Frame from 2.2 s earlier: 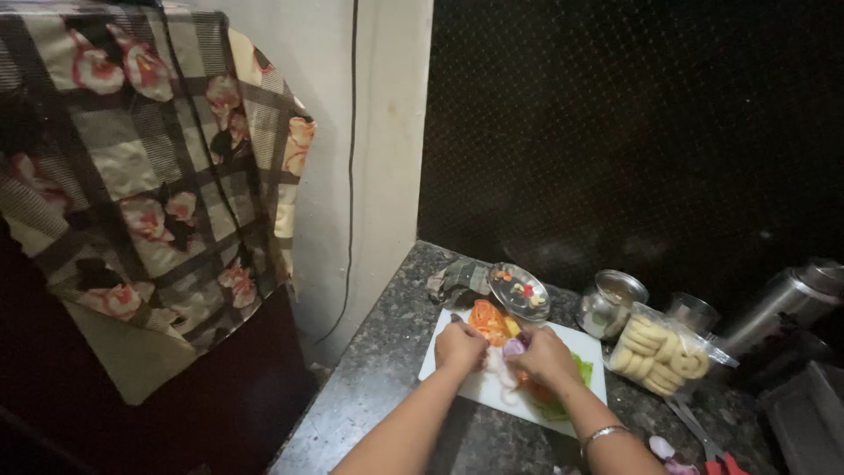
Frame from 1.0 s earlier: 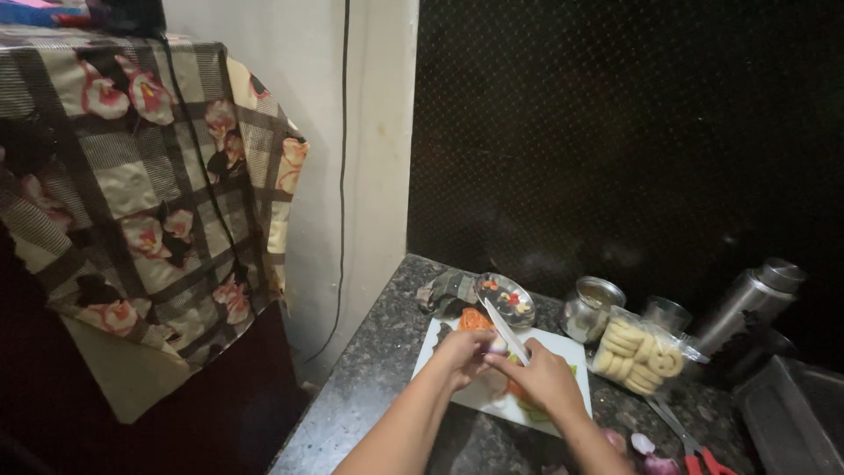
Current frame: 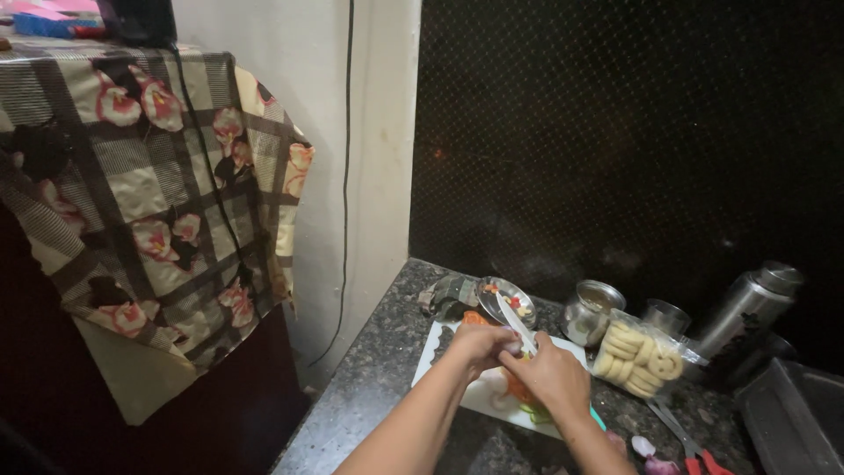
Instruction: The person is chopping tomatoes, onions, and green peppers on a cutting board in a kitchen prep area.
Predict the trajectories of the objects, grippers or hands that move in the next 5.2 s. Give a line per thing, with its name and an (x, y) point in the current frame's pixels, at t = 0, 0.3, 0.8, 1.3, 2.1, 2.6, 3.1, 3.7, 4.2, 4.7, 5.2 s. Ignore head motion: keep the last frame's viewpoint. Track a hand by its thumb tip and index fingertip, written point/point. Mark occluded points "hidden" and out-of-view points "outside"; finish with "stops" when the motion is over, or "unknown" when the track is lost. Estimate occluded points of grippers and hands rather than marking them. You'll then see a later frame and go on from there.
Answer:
knife with teal handle: (521, 330) (523, 331) (522, 327) (520, 330) (511, 332) (513, 355) (515, 359) (521, 361) (517, 346) (529, 326) (568, 327)
left hand: (513, 335)/(515, 336) (514, 334)/(515, 334) (516, 334)/(517, 334) (512, 334)/(515, 333) (514, 333)/(513, 331) (511, 333)/(512, 331) (510, 331)/(509, 329) (514, 327)/(509, 339) (519, 348)/(524, 329) (509, 351)/(504, 334) (507, 354)/(507, 321)
right hand: (501, 357)/(538, 341) (501, 356)/(531, 350) (501, 355)/(538, 347) (501, 355)/(525, 355) (500, 351)/(520, 359) (499, 350)/(515, 364) (497, 350)/(509, 374) (520, 339)/(532, 376) (525, 338)/(538, 377) (539, 341)/(544, 342) (543, 345)/(549, 348)

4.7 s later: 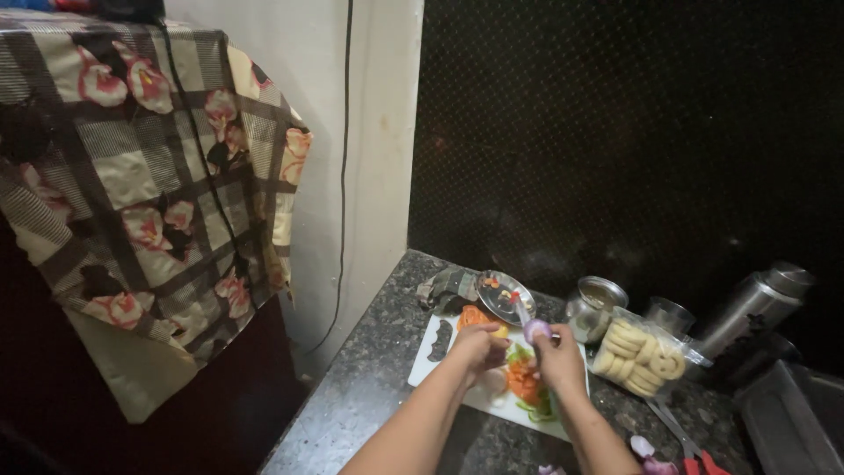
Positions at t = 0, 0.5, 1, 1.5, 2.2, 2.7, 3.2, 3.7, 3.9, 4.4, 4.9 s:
knife with teal handle: (526, 318) (565, 319) (529, 312) (510, 321) (511, 324) (510, 323) (512, 344) (509, 348) (508, 348) (555, 338) (518, 330)
peeled red onion: (494, 347) (499, 334) (496, 332) (499, 332) (508, 342) (510, 339) (509, 336) (504, 336) (501, 334) (493, 342) (474, 337)
left hand: (505, 342)/(500, 325) (503, 345)/(504, 312) (493, 323)/(495, 308) (504, 334)/(504, 327) (510, 330)/(504, 324) (510, 325)/(504, 323) (510, 325)/(498, 323) (505, 324)/(495, 319) (505, 322)/(491, 316) (502, 326)/(499, 329) (472, 327)/(470, 325)
right hand: (536, 333)/(541, 334) (539, 337)/(546, 340) (532, 336)/(534, 322) (490, 354)/(515, 305) (492, 352)/(515, 318) (491, 345)/(525, 348) (491, 341)/(520, 352) (493, 340)/(511, 356) (488, 347)/(513, 368) (528, 345)/(546, 359) (504, 344)/(510, 351)

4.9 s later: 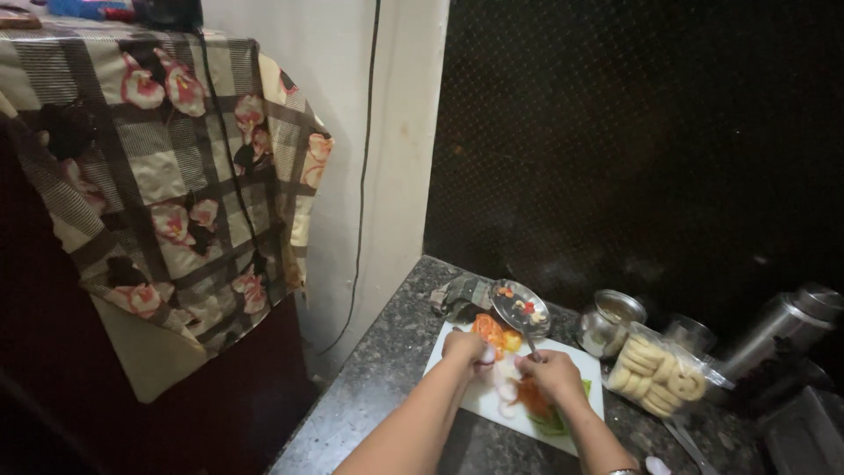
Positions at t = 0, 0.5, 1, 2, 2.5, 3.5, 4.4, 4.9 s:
knife with teal handle: (533, 348) (516, 339) (520, 338) (523, 357) (520, 358) (548, 357) (509, 344) (511, 339)
peeled red onion: (487, 354) (501, 356) (512, 357) (520, 350) (519, 345) (508, 365) (499, 356) (509, 354)
left hand: (485, 343)/(484, 341) (501, 343)/(501, 343) (513, 347)/(512, 344) (520, 338)/(511, 334) (519, 333)/(506, 329) (521, 363)/(495, 374) (499, 345)/(499, 341) (511, 345)/(507, 338)
right hand: (518, 362)/(524, 370) (493, 365)/(525, 343) (498, 366)/(533, 357) (505, 354)/(526, 361) (504, 352)/(519, 365) (524, 359)/(521, 364) (484, 369)/(512, 335) (493, 363)/(515, 336)

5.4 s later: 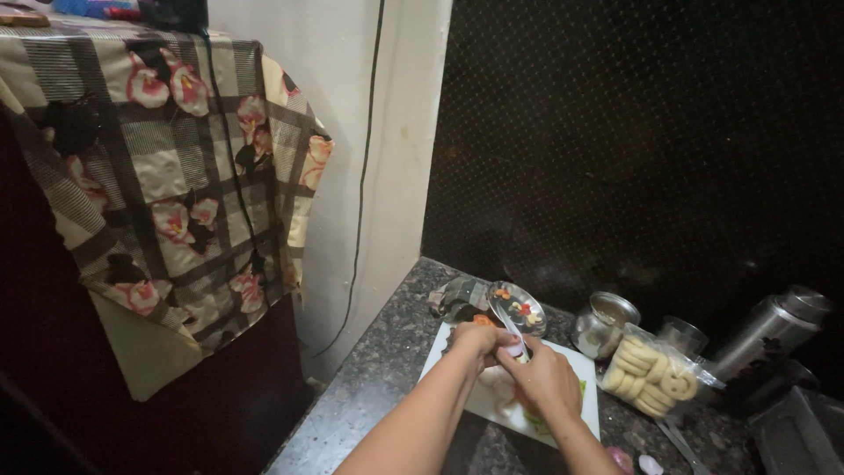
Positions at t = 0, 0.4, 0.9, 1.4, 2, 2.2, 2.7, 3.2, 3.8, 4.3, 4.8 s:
knife with teal handle: (514, 335) (515, 332) (511, 331) (508, 329) (507, 331) (509, 329) (534, 377) (539, 372) (559, 386) (508, 337) (509, 336)
peeled red onion: (513, 350) (513, 350) (514, 349) (514, 347) (511, 344) (511, 341) (514, 341) (514, 341) (494, 352) (496, 351) (504, 356)
left hand: (514, 338)/(512, 334) (515, 339)/(512, 334) (514, 339)/(509, 333) (513, 335)/(511, 333) (513, 330)/(513, 331) (504, 324)/(507, 327) (514, 326)/(518, 326) (515, 325)/(512, 324) (486, 343)/(488, 336) (488, 346)/(493, 340) (505, 345)/(504, 349)
right hand: (498, 353)/(520, 336) (499, 358)/(519, 330) (500, 353)/(519, 334) (502, 353)/(528, 324) (501, 347)/(524, 318) (503, 340)/(527, 320) (527, 325)/(509, 341) (537, 329)/(522, 343) (536, 352)/(540, 366) (511, 362)/(514, 332) (491, 364)/(518, 326)

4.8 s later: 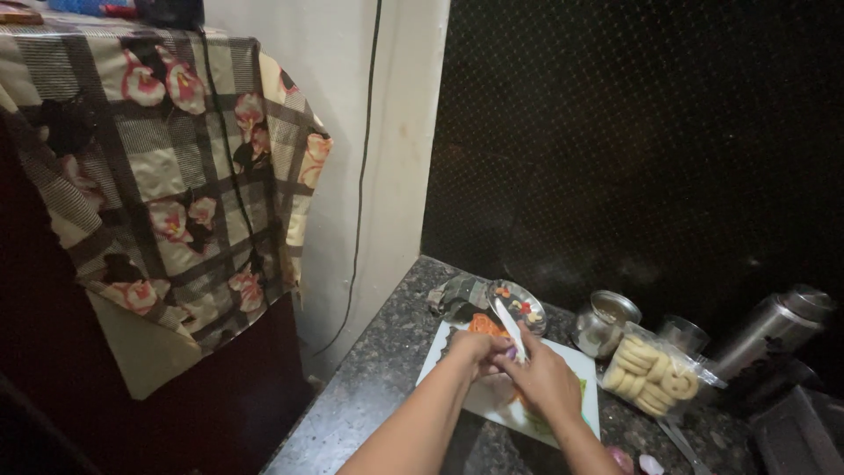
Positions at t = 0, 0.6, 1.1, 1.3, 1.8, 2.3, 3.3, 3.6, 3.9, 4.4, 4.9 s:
knife with teal handle: (513, 332) (513, 329) (520, 333) (518, 331) (516, 331) (524, 350) (593, 412) (552, 384) (513, 358) (510, 348) (527, 341)
left hand: (509, 342)/(508, 346) (517, 342)/(515, 341) (520, 341)/(518, 338) (520, 340)/(517, 335) (513, 336)/(513, 332) (519, 332)/(520, 330) (519, 332)/(521, 336) (516, 324)/(511, 336) (513, 329)/(514, 352) (491, 342)/(494, 340) (497, 352)/(495, 343)
right hand: (495, 360)/(522, 322) (500, 355)/(522, 326) (506, 352)/(529, 348) (505, 351)/(527, 352) (503, 350)/(532, 360) (507, 345)/(531, 356) (510, 345)/(530, 364) (508, 336)/(519, 378) (519, 343)/(517, 381) (519, 367)/(524, 359) (520, 358)/(522, 357)

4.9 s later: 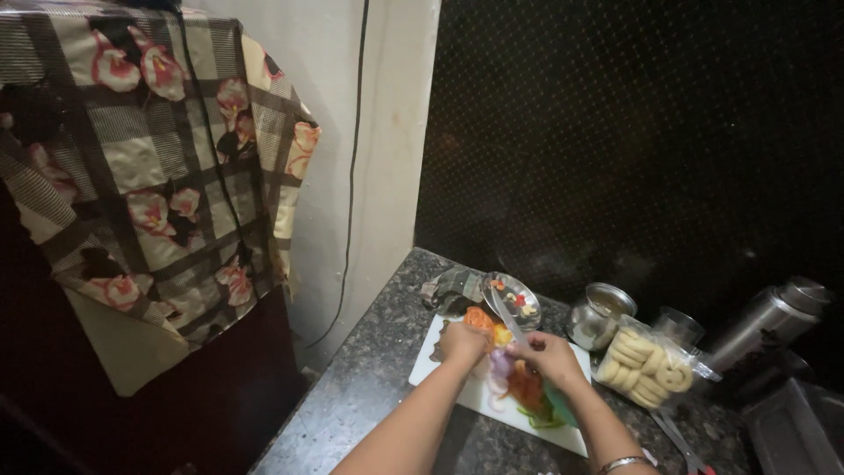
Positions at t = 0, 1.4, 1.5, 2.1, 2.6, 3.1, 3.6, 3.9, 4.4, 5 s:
knife with teal handle: (517, 334) (540, 345) (542, 350) (542, 313) (552, 295) (589, 298) (622, 342) (629, 401) (621, 441) (665, 446)
unpeeled red onion: hidden hidden hidden hidden hidden (606, 443) (606, 443) (606, 443) (607, 466) (623, 395)
left hand: (487, 344)/(485, 336) (503, 356)/(496, 347) (501, 356)/(494, 347) (493, 315)/(483, 318) (503, 294)/(486, 309) (533, 321)/(519, 305) (547, 332)/(540, 322) (585, 372)/(555, 365) (566, 387)/(577, 365) (620, 384)/(631, 384)
right hand: (510, 350)/(512, 350) (519, 333)/(527, 339) (521, 333)/(529, 339) (526, 337)/(535, 339) (533, 316)/(542, 331) (568, 322)/(576, 334) (602, 363)/(611, 357) (617, 436)/(637, 434) (599, 472)/(618, 466) (649, 404)/(643, 386)

